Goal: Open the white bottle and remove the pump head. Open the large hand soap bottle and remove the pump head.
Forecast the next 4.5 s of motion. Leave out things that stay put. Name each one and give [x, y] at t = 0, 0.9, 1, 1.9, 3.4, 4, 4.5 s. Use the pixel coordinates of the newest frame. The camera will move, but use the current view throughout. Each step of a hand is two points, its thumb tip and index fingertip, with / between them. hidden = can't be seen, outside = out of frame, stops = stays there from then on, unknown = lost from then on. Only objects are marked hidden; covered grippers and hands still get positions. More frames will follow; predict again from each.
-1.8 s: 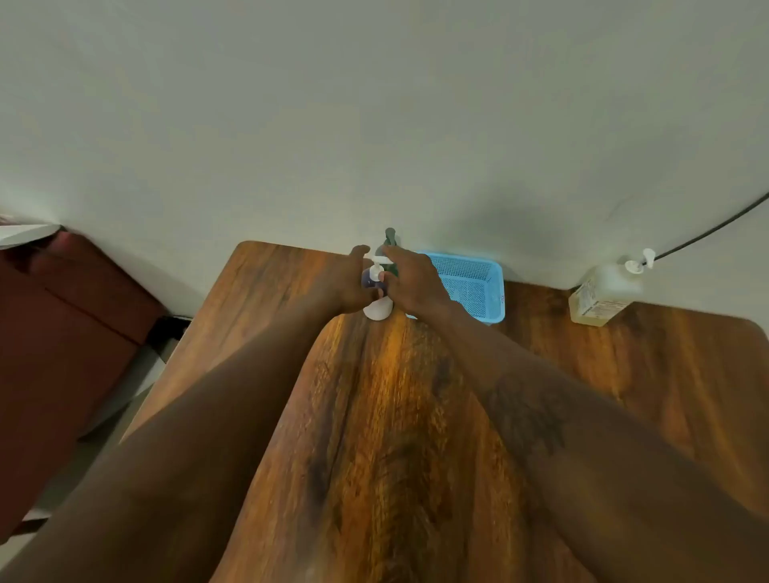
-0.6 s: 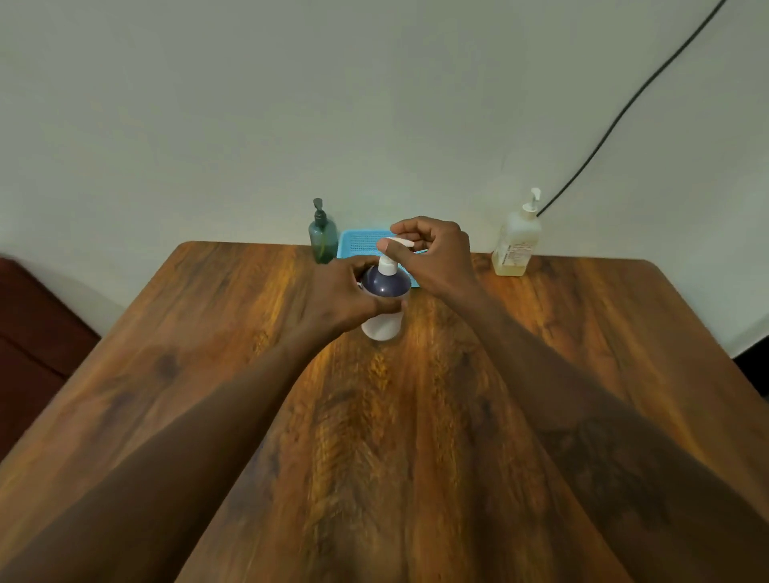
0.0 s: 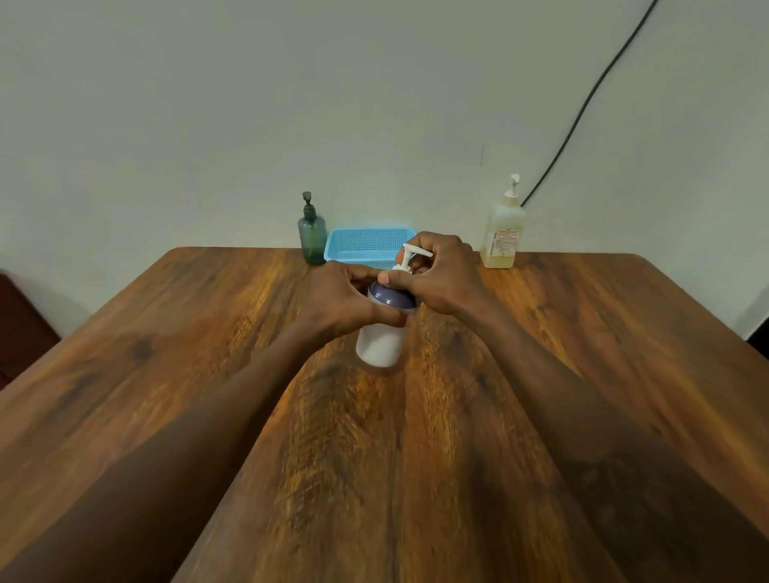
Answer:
white bottle with purple top: [386, 325] [344, 354] [339, 354] [304, 364] [328, 376] stops
small white pump head: [405, 262] [357, 290] [354, 297] [375, 268] [370, 398] stops
left hand: [405, 315]/[392, 276] [360, 351]/[352, 295] [357, 355]/[351, 298] [309, 367]/[305, 316] [346, 334]/[326, 274] [477, 242]/[458, 203] [496, 233]/[479, 200]
right hand: [380, 276]/[400, 261] [351, 312]/[348, 248] [346, 312]/[345, 241] [372, 281]/[376, 245] [362, 372]/[383, 366] [481, 224]/[502, 219] [497, 201]/[519, 189]

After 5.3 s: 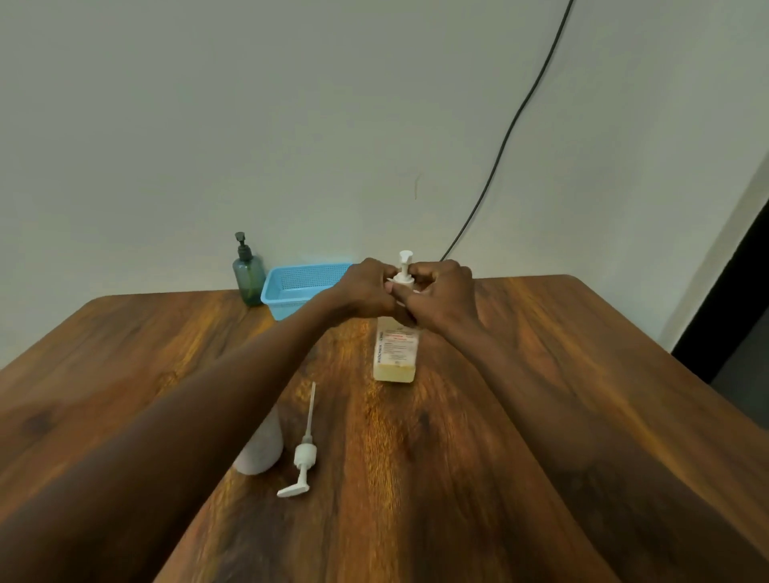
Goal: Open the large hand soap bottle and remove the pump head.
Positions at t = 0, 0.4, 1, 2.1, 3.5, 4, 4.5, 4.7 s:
large hand soap bottle: [398, 338] [377, 398] [357, 415] [374, 394] [381, 393] stops
large white pump head: [404, 274] [369, 315] [354, 331] [380, 316] [442, 374] [431, 425] stops
left hand: [409, 324]/[402, 302] [375, 387]/[366, 356] [366, 415]/[359, 366] [385, 384]/[374, 349] [389, 391]/[374, 346] [389, 396]/[376, 351] [370, 398]/[363, 328] [285, 414]/[277, 326]
right hand: [387, 284]/[396, 281] [360, 329]/[359, 314] [356, 349]/[355, 305] [364, 339]/[382, 271] [430, 384]/[436, 370] [420, 424]/[442, 418] [373, 420]/[395, 336] [361, 421]/[382, 344]

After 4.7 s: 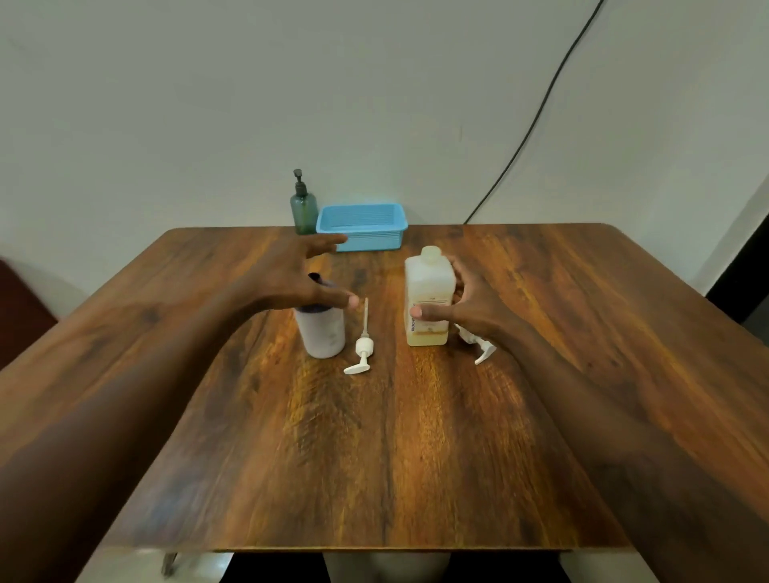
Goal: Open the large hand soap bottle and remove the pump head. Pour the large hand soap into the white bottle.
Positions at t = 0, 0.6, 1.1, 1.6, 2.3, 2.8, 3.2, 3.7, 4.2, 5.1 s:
white bottle with purple top: [320, 321] [323, 316] [328, 297] [331, 293] [336, 296] [338, 301] [337, 302] [336, 304] [337, 307] [337, 310]
large hand soap bottle: [429, 298] [411, 293] [388, 241] [388, 235] [389, 239] [391, 239] [393, 240] stops
left hand: [358, 298]/[347, 234] [333, 331]/[317, 274] [348, 309]/[331, 249] [350, 305]/[333, 244] [355, 309]/[342, 249] [354, 312]/[340, 252] [354, 316]/[339, 256] [352, 317]/[339, 258] [354, 321]/[340, 261] [354, 323]/[341, 265]
right hand: [415, 313]/[431, 260] [383, 298]/[416, 250] [370, 254]/[390, 210] [380, 248]/[395, 205] [389, 253]/[393, 206] [394, 254]/[395, 206] [395, 255]/[395, 207] [397, 255]/[395, 207] [398, 255]/[396, 208] [403, 262]/[397, 213]

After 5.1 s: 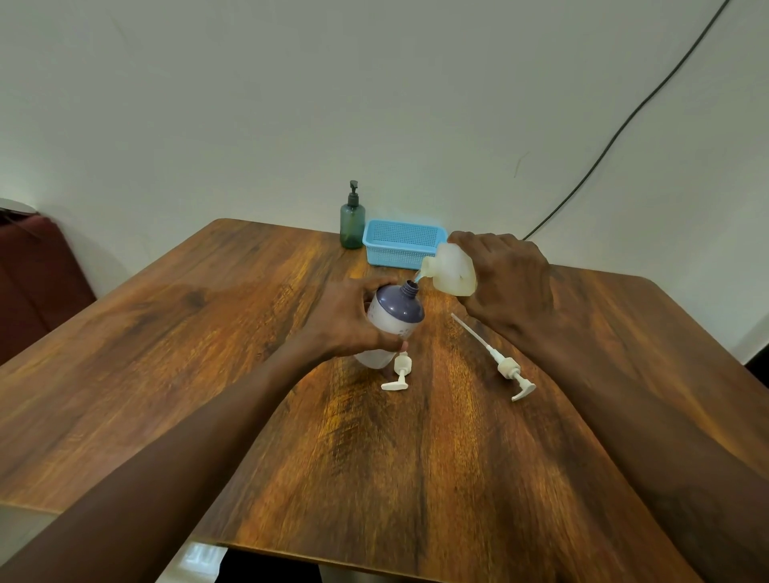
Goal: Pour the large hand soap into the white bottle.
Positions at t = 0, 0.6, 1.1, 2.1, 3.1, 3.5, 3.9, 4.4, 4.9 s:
large hand soap bottle: [453, 269] [453, 270] [453, 271] [457, 273] [455, 274] [457, 276] [481, 306] [492, 307] [491, 309]
left hand: [407, 340]/[398, 281] [406, 342]/[400, 285] [406, 343]/[400, 284] [406, 345]/[400, 287] [408, 346]/[399, 288] [409, 345]/[401, 288] [404, 342]/[395, 280] [406, 339]/[396, 280] [391, 340]/[381, 280]
right hand: [458, 287]/[462, 239] [458, 287]/[460, 239] [458, 290]/[459, 240] [461, 290]/[461, 240] [460, 292]/[460, 241] [447, 296]/[457, 247] [431, 319]/[463, 272] [439, 321]/[461, 277] [437, 316]/[468, 253]

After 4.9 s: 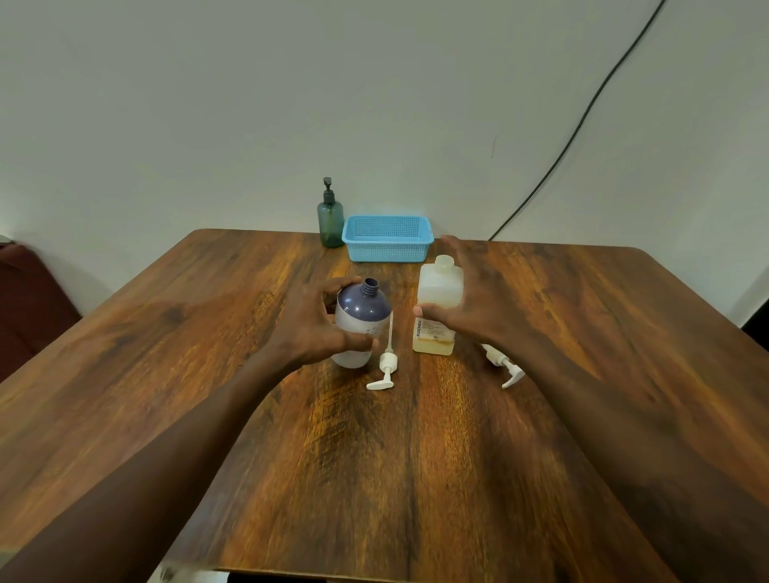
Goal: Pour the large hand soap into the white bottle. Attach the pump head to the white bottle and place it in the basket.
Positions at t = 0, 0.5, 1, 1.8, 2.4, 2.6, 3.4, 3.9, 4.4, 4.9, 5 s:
white bottle with purple top: [359, 325] [322, 343] [311, 338] [318, 334] [329, 330] [343, 319] [373, 294] [377, 282] stops
small white pump head: [388, 362] [388, 362] [373, 338] [369, 212] [385, 207] [364, 232] [386, 233] [389, 217] [389, 215] [388, 209] [388, 207]
left hand: [371, 340]/[356, 278] [340, 357]/[328, 295] [331, 352]/[315, 290] [335, 347]/[322, 290] [348, 342]/[331, 279] [362, 332]/[345, 266] [399, 302]/[377, 239] [405, 287]/[382, 227] [405, 289]/[385, 224] [409, 287]/[378, 230] [408, 283]/[375, 227]
right hand: [416, 310]/[443, 242] [394, 345]/[363, 320] [377, 347]/[358, 343] [372, 211]/[371, 192] [388, 207]/[385, 189] [368, 231]/[362, 212] [371, 225]/[387, 187] [377, 218]/[386, 183] [379, 226]/[389, 175] [365, 221]/[397, 177] [363, 218]/[397, 170]

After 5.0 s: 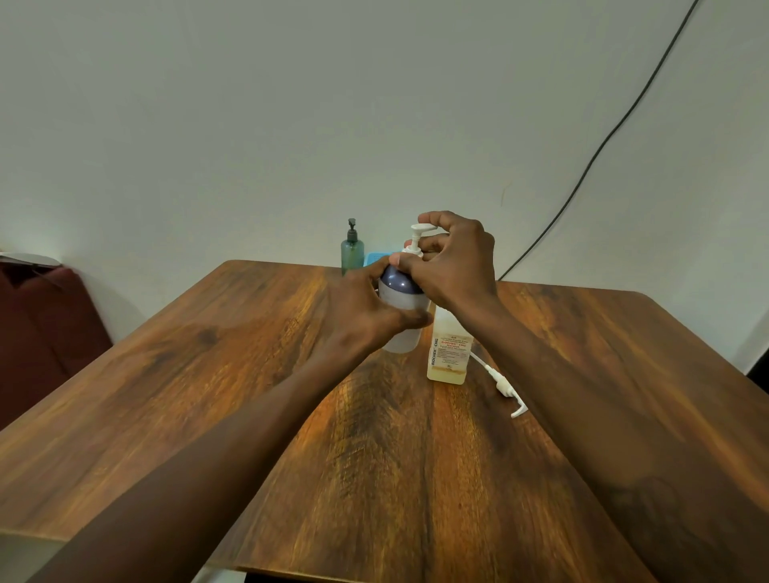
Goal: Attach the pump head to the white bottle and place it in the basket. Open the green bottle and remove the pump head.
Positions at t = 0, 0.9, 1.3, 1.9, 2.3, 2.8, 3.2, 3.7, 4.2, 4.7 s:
white bottle with purple top: [402, 308] [400, 281] [401, 233] [390, 239] [388, 243] [383, 254] stops
small white pump head: [413, 248] [410, 230] [408, 196] [393, 213] [392, 216] [384, 232] stops
green pump bottle: [352, 252] [352, 252] [352, 252] [352, 252] [352, 252] [352, 252] [352, 252] [363, 228] [391, 195] [440, 245]
left hand: [429, 313]/[400, 264] [425, 286]/[402, 242] [420, 244]/[400, 209] [404, 251]/[389, 230] [400, 255]/[384, 238] [392, 265]/[373, 246] [358, 225]/[342, 227] [366, 254]/[343, 237] [391, 235]/[361, 213] [419, 277]/[400, 243]
right hand: [393, 256]/[421, 218] [400, 236]/[420, 226] [402, 209]/[409, 194] [389, 224]/[395, 214] [387, 229]/[394, 221] [380, 245]/[388, 236] [380, 232]/[388, 220] [380, 229]/[386, 218] [384, 214]/[392, 204] [398, 232]/[414, 239]

